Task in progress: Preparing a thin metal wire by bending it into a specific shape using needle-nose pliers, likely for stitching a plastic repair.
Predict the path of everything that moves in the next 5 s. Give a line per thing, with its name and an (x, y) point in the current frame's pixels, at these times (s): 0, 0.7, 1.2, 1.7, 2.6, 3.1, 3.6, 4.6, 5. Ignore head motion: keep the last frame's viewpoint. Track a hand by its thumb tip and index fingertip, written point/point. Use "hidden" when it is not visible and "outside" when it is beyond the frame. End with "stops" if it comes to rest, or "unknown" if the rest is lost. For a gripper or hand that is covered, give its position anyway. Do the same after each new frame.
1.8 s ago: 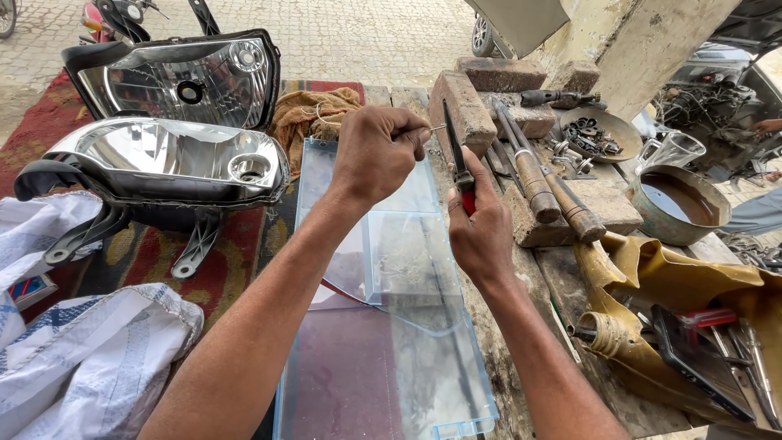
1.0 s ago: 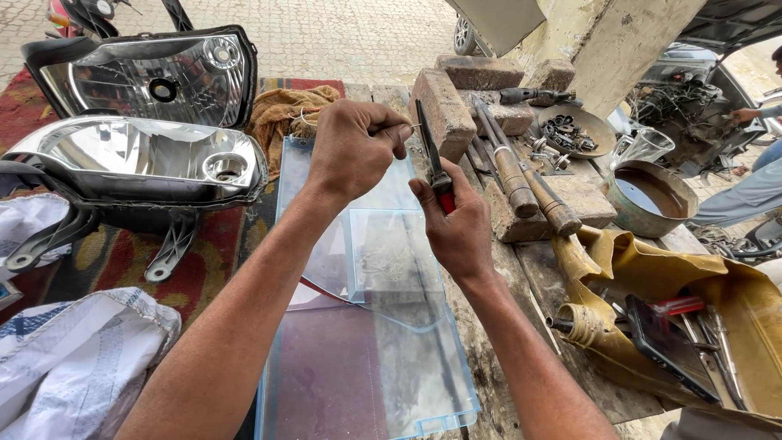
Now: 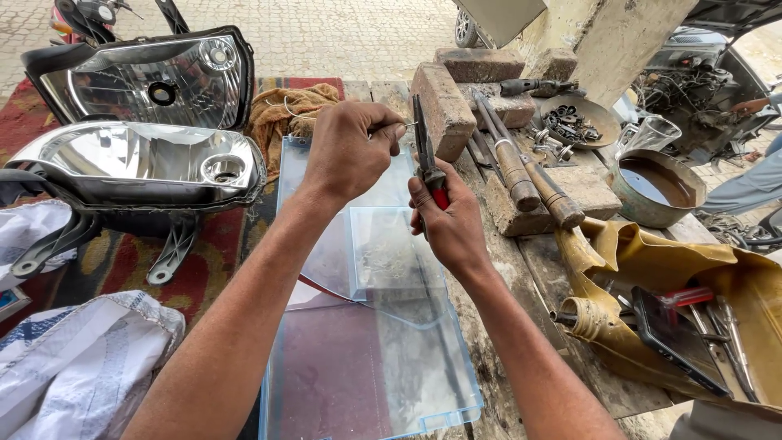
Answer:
thin metal wire: (406, 125) (425, 147) (418, 152) (409, 141) (392, 120) (402, 114) (414, 106) stops
left hand: (401, 128)/(412, 130) (417, 146)/(431, 148) (418, 150)/(428, 148) (409, 174)/(427, 144) (384, 125)/(404, 98) (387, 100)/(412, 104) (411, 105)/(414, 101) (408, 107)/(409, 115) (405, 102)/(403, 116)
right hand: (412, 177)/(414, 158) (416, 177)/(420, 153) (416, 177)/(419, 153) (395, 187)/(405, 167) (414, 175)/(416, 166) (449, 159)/(389, 174) (467, 173)/(398, 185) (421, 175)/(425, 152) (463, 154)/(423, 225)

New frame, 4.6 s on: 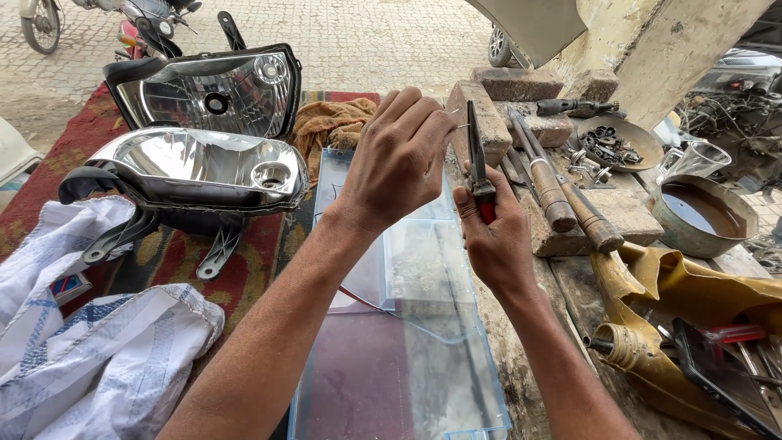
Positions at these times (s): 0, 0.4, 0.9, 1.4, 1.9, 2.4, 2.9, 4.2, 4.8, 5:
red and black needle-nose pliers: (481, 187) (467, 194) (479, 188) (475, 187) (477, 186) (521, 89) (549, 106) (460, 167) (464, 176) (463, 177)
thin metal wire: (457, 126) (456, 124) (457, 125) (453, 123) (454, 127) (388, 139) (407, 63) (422, 112) (439, 118) (440, 122)
left hand: (451, 124)/(452, 132) (451, 120)/(447, 133) (450, 126)/(453, 134) (447, 132)/(453, 136) (455, 126)/(457, 128) (406, 60)/(421, 32) (411, 68)/outside (426, 110)/(440, 97) (428, 116)/(441, 105) (431, 120)/(444, 106)
right hand: (458, 189)/(462, 168) (503, 171)/(459, 239) (452, 189)/(468, 158) (456, 187)/(471, 158) (449, 189)/(455, 178) (524, 111)/(532, 125) (554, 122)/(561, 123) (447, 181)/(439, 154) (449, 187)/(447, 163) (449, 188)/(446, 166)

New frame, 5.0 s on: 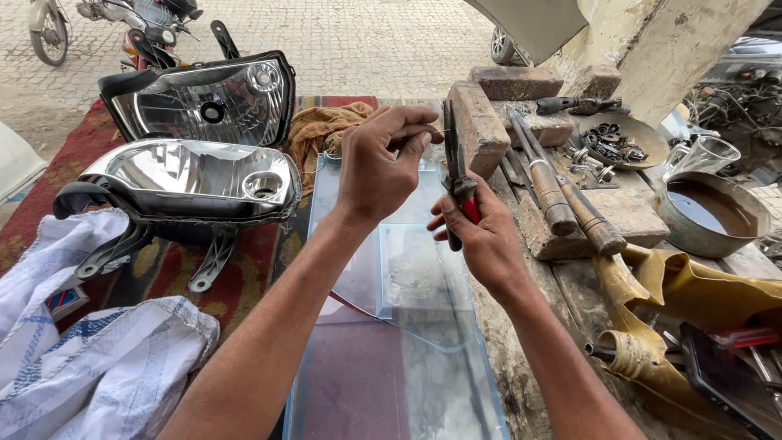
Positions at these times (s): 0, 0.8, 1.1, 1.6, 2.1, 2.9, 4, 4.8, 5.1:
red and black needle-nose pliers: (461, 186) (479, 187) (502, 181) (506, 186) (479, 188) (482, 188) (476, 186) (479, 190) (471, 185)
thin metal wire: (434, 132) (447, 135) (460, 130) (471, 139) (451, 136) (448, 132) (465, 149) (466, 156) (457, 152)
left hand: (425, 130)/(438, 116) (439, 132)/(444, 151) (453, 130)/(459, 140) (464, 138)/(474, 142) (444, 134)/(452, 129) (443, 133)/(450, 135) (459, 150)/(463, 149) (459, 158)/(466, 150) (451, 155)/(458, 146)
right hand: (446, 198)/(443, 174) (453, 190)/(461, 166) (472, 182)/(477, 161) (480, 187)/(490, 156) (481, 189)/(449, 184) (466, 192)/(473, 159) (452, 192)/(460, 163) (448, 192)/(461, 214) (446, 184)/(444, 194)

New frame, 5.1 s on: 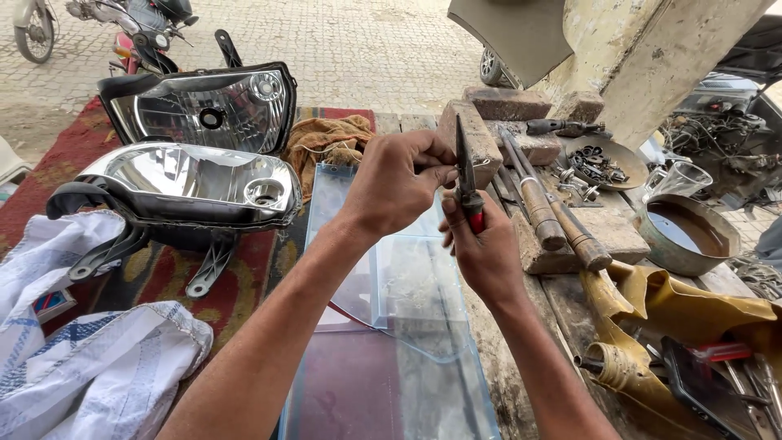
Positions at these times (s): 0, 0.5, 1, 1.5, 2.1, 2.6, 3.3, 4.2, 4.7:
red and black needle-nose pliers: (469, 199) (459, 210) (466, 205) (461, 206) (479, 220) (470, 205) (465, 218) (461, 211) (497, 159)
thin metal wire: (458, 167) (442, 140) (437, 135) (411, 157) (439, 132) (437, 138) (448, 144) (333, 134) (445, 126)
left hand: (452, 170)/(460, 161) (444, 149)/(447, 137) (419, 138)/(440, 154) (405, 127)/(427, 136) (443, 132)/(439, 137) (434, 134)/(430, 152) (448, 133)/(443, 154) (436, 145)/(430, 163) (424, 136)/(450, 137)
right hand: (446, 198)/(443, 207) (445, 212)/(416, 222) (439, 198)/(432, 216) (477, 197)/(420, 220) (498, 219)/(427, 214) (448, 207)/(460, 175) (494, 201)/(426, 234) (430, 210)/(444, 200) (475, 171)/(495, 163)

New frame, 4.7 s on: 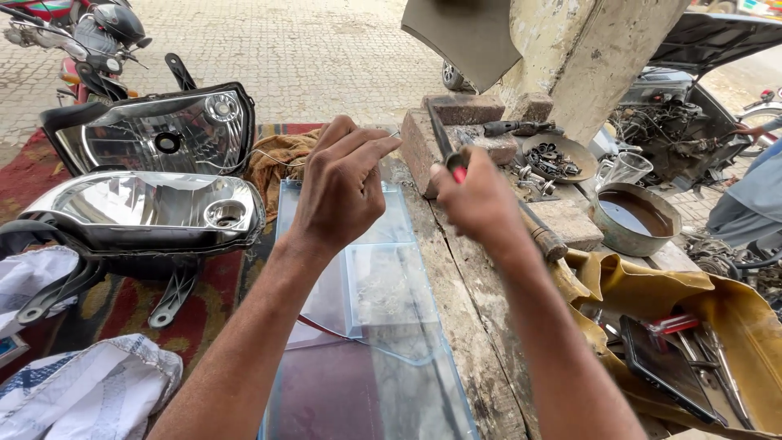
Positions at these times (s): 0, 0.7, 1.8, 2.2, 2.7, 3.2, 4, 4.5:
red and black needle-nose pliers: (453, 163) hidden (431, 200) (435, 219) (437, 218) (418, 220) (419, 268) (419, 268)
thin metal wire: (393, 136) (304, 160) (312, 194) (399, 179) (396, 169) (348, 178) stops
left hand: (377, 146)/(402, 145) (383, 153)/(410, 158) (368, 210)/(381, 222) (379, 184)/(391, 190) (379, 185)/(386, 190) (321, 243)/(298, 256) (309, 245)/(280, 226) (302, 278)/(277, 267)
right hand: (433, 175)/(452, 166) (504, 130)/(507, 132) (424, 222)/(431, 222) (431, 238)/(437, 234) (423, 236)/(438, 233) (419, 238)/(433, 234) (334, 303)/(339, 273) (334, 310)/(334, 276)

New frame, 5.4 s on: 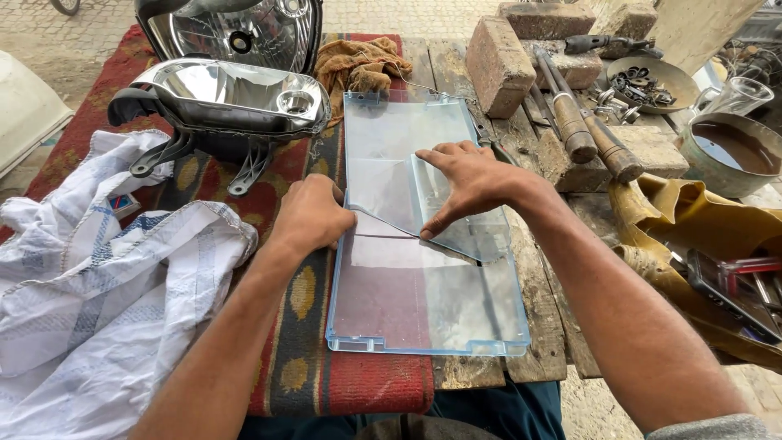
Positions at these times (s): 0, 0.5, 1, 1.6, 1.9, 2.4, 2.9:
cracked clear blue plastic panel: (418, 220) (407, 211) (409, 212) (422, 208) (441, 137) (441, 137) (440, 131)
left hand: (347, 218)/(335, 200) (349, 188)/(345, 195) (349, 191)/(345, 192) (349, 177)/(355, 182) (390, 105)/(390, 114) (401, 144)/(391, 120) (396, 135)/(395, 133)
right hand: (419, 243)/(419, 153) (412, 229)/(411, 149) (454, 153)/(474, 142) (500, 146)/(501, 132) (524, 75)/(539, 57) (512, 81)/(525, 62) (516, 79)/(525, 59)

